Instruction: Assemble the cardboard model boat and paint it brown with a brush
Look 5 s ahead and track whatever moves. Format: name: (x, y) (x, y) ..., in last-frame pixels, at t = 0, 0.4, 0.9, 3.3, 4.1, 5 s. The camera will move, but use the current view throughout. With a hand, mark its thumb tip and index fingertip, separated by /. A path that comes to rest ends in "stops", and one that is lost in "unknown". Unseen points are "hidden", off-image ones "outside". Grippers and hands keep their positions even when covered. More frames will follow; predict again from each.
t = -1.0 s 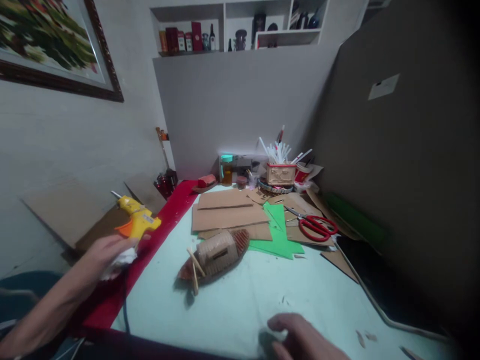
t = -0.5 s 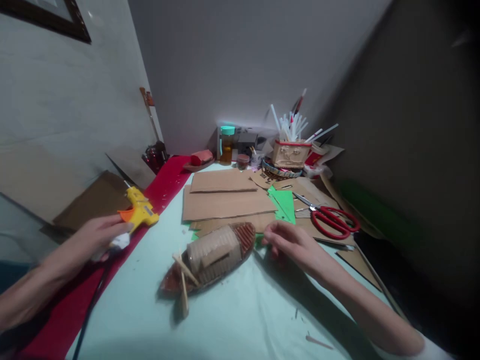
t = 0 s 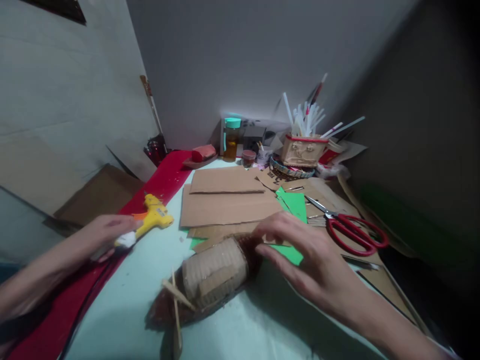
crumpled white tissue: (124, 241) (134, 242) (116, 266) (118, 288) (129, 288) (152, 281)
cardboard model boat: (211, 276) (207, 281) (202, 285) (214, 274) stops
left hand: (144, 219)/(136, 236) (148, 222)/(145, 229) (134, 244)/(130, 248) (124, 277)/(131, 256) (139, 271)/(133, 278) (170, 271)/(166, 281)
right hand: (263, 245)/(256, 245) (249, 282)/(222, 245) (220, 314)/(200, 251) (285, 234)/(285, 241) (260, 247)/(270, 260) (259, 249)/(270, 267)

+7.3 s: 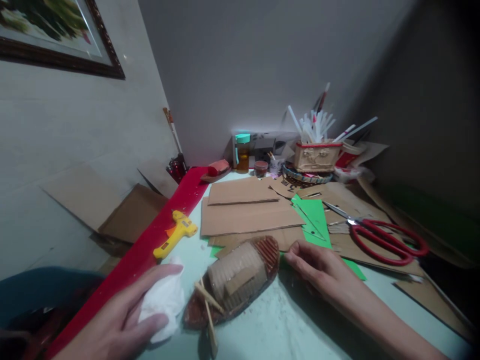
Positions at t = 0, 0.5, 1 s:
crumpled white tissue: hidden (156, 293) (161, 306)

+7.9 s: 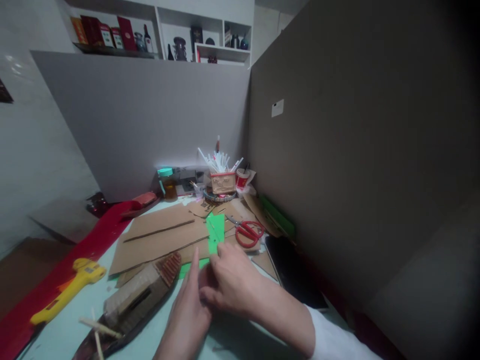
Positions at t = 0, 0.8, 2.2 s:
crumpled white tissue: (198, 302) (195, 316) (204, 304)
left hand: (213, 289)/(194, 248) (209, 310)/(191, 256) (209, 296)/(199, 260)
right hand: (201, 289)/(214, 271) (204, 287)/(217, 280) (211, 282)/(216, 280)

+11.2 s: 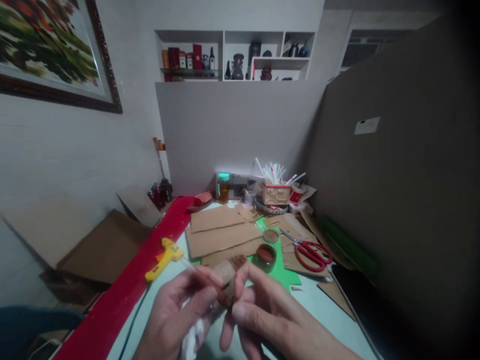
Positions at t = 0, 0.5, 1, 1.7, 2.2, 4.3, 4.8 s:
crumpled white tissue: (195, 335) (196, 307) (207, 299) (220, 320) (218, 324) (207, 334) (203, 333)
long dark-handled paintbrush: (225, 296) (283, 309) (260, 276) (299, 318) (286, 312) (286, 307) (285, 311)
left hand: (215, 289)/(212, 279) (217, 260)/(208, 261) (207, 252)/(206, 254) (222, 268)/(213, 269) (222, 268)/(211, 266) (213, 278)/(203, 274) (208, 273)/(201, 277)
right hand: (231, 299)/(244, 301) (299, 314)/(277, 292) (276, 317)/(252, 286) (230, 333)/(232, 359) (229, 341)/outside unknown

